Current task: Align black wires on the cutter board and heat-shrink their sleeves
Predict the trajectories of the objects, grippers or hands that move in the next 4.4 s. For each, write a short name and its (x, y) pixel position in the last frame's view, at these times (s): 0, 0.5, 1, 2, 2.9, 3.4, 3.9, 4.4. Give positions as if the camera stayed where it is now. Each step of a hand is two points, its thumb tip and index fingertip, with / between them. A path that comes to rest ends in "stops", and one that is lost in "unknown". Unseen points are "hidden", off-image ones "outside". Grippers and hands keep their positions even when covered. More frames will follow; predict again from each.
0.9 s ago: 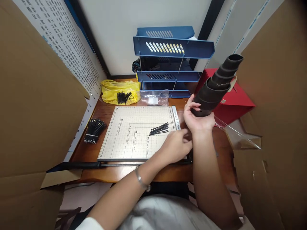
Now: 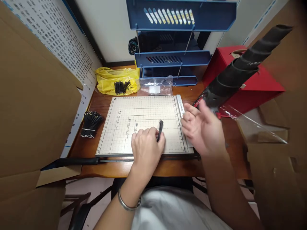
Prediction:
right hand: (202, 98)/(184, 107) (166, 138)/(168, 143) (163, 136)/(169, 143) (165, 135)/(168, 136) (169, 136)/(170, 139) (168, 136)/(170, 139) stops

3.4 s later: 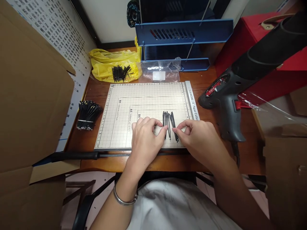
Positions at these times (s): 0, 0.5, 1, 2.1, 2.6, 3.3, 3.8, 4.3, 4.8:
bunch of short black wires: (169, 125) (170, 126) (170, 126) (169, 126) (169, 125) (170, 125) (169, 122) (167, 118) (157, 116)
left hand: (164, 126)/(162, 129) (163, 126)/(161, 129) (163, 126)/(161, 129) (161, 126)/(161, 128) (162, 124)/(161, 128) (163, 125)/(163, 129) (161, 130)/(168, 127) (160, 130)/(164, 126) (162, 117)/(158, 136)
right hand: (175, 128)/(177, 132) (173, 128)/(177, 131) (174, 127)/(177, 131) (175, 127)/(176, 130) (174, 126)/(176, 130) (172, 126)/(176, 129) (174, 127)/(175, 127) (173, 122)/(180, 127) (163, 123)/(166, 130)

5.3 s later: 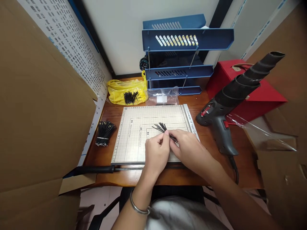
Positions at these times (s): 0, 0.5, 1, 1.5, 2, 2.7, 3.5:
bunch of short black wires: (166, 131) (190, 121) (195, 124) (188, 103) (169, 105) (160, 112) hidden
clear plastic bag with white label: (163, 96) (163, 96) (166, 96) (165, 95) (163, 106) (161, 108) (164, 82)
left hand: (168, 131)/(166, 148) (177, 111)/(173, 124) (166, 96)/(167, 92) (166, 98)/(168, 92) (166, 108)/(169, 103) (145, 97)/(139, 90) (156, 76)/(151, 56)
right hand: (170, 138)/(167, 142) (190, 125)/(187, 132) (197, 129)/(192, 133) (192, 107)/(189, 114) (171, 105)/(172, 111) (167, 104)/(168, 111) unknown

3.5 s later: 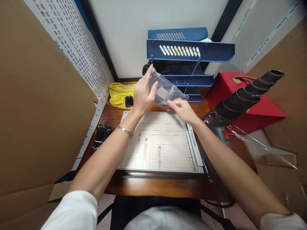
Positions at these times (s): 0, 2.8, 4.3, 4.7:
clear plastic bag with white label: (166, 91) (165, 104) stops
bunch of short black wires: hidden (130, 101) (178, 139) (178, 137)
left hand: (159, 85)/(155, 66) (123, 94)/(122, 97) (176, 142)/(172, 143) (178, 141)/(173, 143)

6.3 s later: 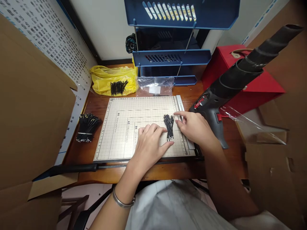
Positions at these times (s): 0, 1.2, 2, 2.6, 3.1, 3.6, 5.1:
left hand: (172, 142)/(166, 133) (164, 126)/(162, 133) (166, 125)/(161, 126) (166, 126)/(161, 125) (169, 129)/(167, 125) (169, 127)/(169, 125) (162, 121)/(161, 122)
right hand: (178, 120)/(173, 115) (173, 126)/(173, 129) (173, 124)/(174, 127) (173, 127)/(173, 130) (184, 127)/(182, 130) (182, 132)/(179, 126) (176, 139)/(174, 129)

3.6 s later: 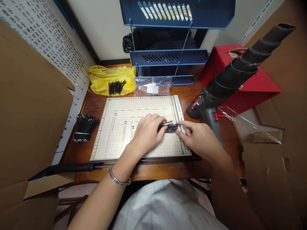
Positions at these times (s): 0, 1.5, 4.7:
left hand: (166, 127)/(166, 125) (159, 121)/(159, 122) (180, 149)/(171, 129)
right hand: (178, 132)/(176, 126) (173, 139)/(171, 129) (151, 174)/(152, 176)

